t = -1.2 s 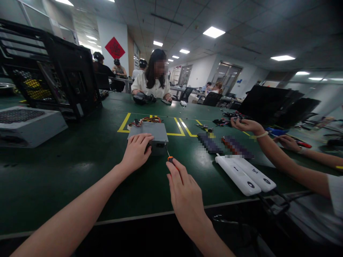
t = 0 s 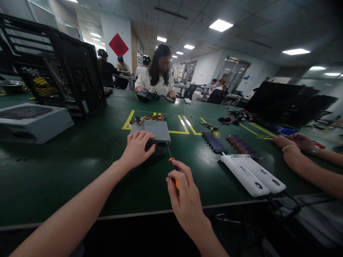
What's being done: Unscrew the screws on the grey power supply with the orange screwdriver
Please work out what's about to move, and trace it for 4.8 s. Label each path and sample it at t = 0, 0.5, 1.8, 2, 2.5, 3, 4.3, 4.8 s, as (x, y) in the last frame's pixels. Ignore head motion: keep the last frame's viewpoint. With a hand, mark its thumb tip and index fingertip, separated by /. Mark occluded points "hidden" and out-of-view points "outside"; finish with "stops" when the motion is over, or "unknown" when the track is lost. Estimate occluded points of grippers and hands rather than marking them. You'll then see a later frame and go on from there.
right hand: (173, 180)/(167, 175) (173, 176)/(170, 166) (175, 178)/(171, 165) (176, 174)/(176, 165) (177, 175)/(175, 163) (175, 178)/(171, 166) (176, 175)/(172, 162) (177, 174)/(175, 161)

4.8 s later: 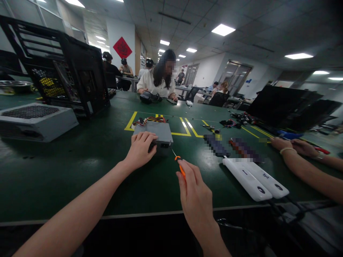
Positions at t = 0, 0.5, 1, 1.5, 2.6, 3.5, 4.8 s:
orange and black screwdriver: (179, 162) (179, 164) (176, 165) (175, 164) (180, 167) (182, 163) (178, 169)
right hand: (180, 175)/(177, 162) (179, 177)/(176, 166) (178, 181)/(173, 169) (177, 181)/(172, 167) (179, 177)/(180, 169) (183, 176)/(181, 166) (179, 179)/(179, 171)

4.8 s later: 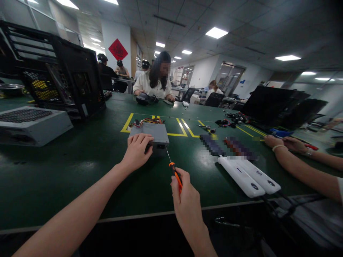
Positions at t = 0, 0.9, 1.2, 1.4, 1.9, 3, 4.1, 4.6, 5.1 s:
right hand: (174, 178)/(175, 171) (172, 172)/(168, 171) (172, 170)/(168, 171) (171, 170)/(166, 169) (171, 170)/(167, 169) (170, 169)/(166, 169) stops

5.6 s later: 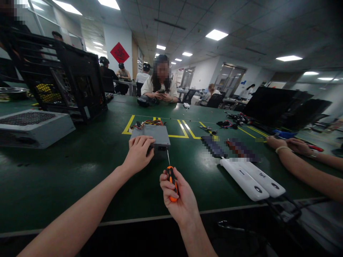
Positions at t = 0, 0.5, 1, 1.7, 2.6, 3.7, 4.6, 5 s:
left hand: (152, 149)/(155, 142) (159, 159)/(166, 155) (158, 157)/(168, 152) stops

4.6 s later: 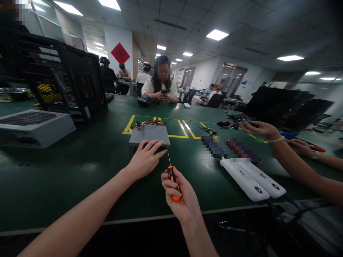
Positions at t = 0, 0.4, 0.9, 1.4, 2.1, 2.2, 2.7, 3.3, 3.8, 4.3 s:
left hand: (158, 157)/(167, 151) (158, 157)/(168, 150) (158, 157)/(168, 151) (159, 154)/(163, 145) (165, 149)/(160, 142) stops
right hand: (173, 170)/(168, 169) (174, 170)/(169, 169) (173, 169)/(171, 172) (173, 170)/(171, 172) (173, 170)/(169, 170) (174, 171)/(170, 170) (173, 171)/(168, 169) (173, 170)/(169, 170) (173, 171)/(169, 170) (172, 181)/(181, 167)

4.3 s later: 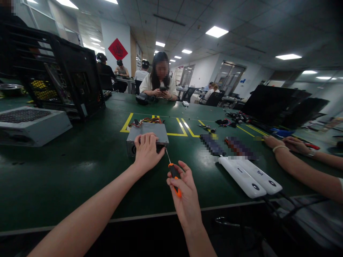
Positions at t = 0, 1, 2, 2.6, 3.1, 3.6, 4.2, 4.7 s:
orange and black screwdriver: (173, 171) (172, 167) (174, 167) (175, 167) (172, 167) (172, 171) (168, 176) (177, 178)
grey power supply with coloured wires: (148, 137) (148, 137) (148, 137) (149, 137) (148, 137) (145, 138) (141, 140) (149, 142)
left hand: (163, 147)/(159, 140) (163, 147)/(159, 140) (163, 147)/(158, 140) (163, 147)/(158, 140) (163, 147)/(158, 140) (160, 150)/(154, 142) (158, 152)/(153, 146) (165, 153)/(161, 148)
right hand: (171, 178)/(180, 165) (170, 183)/(165, 176) (174, 180)/(173, 165) (173, 178)/(174, 164) (172, 179)/(170, 168) (171, 185)/(171, 174) (167, 189)/(165, 179) (177, 191)/(174, 184)

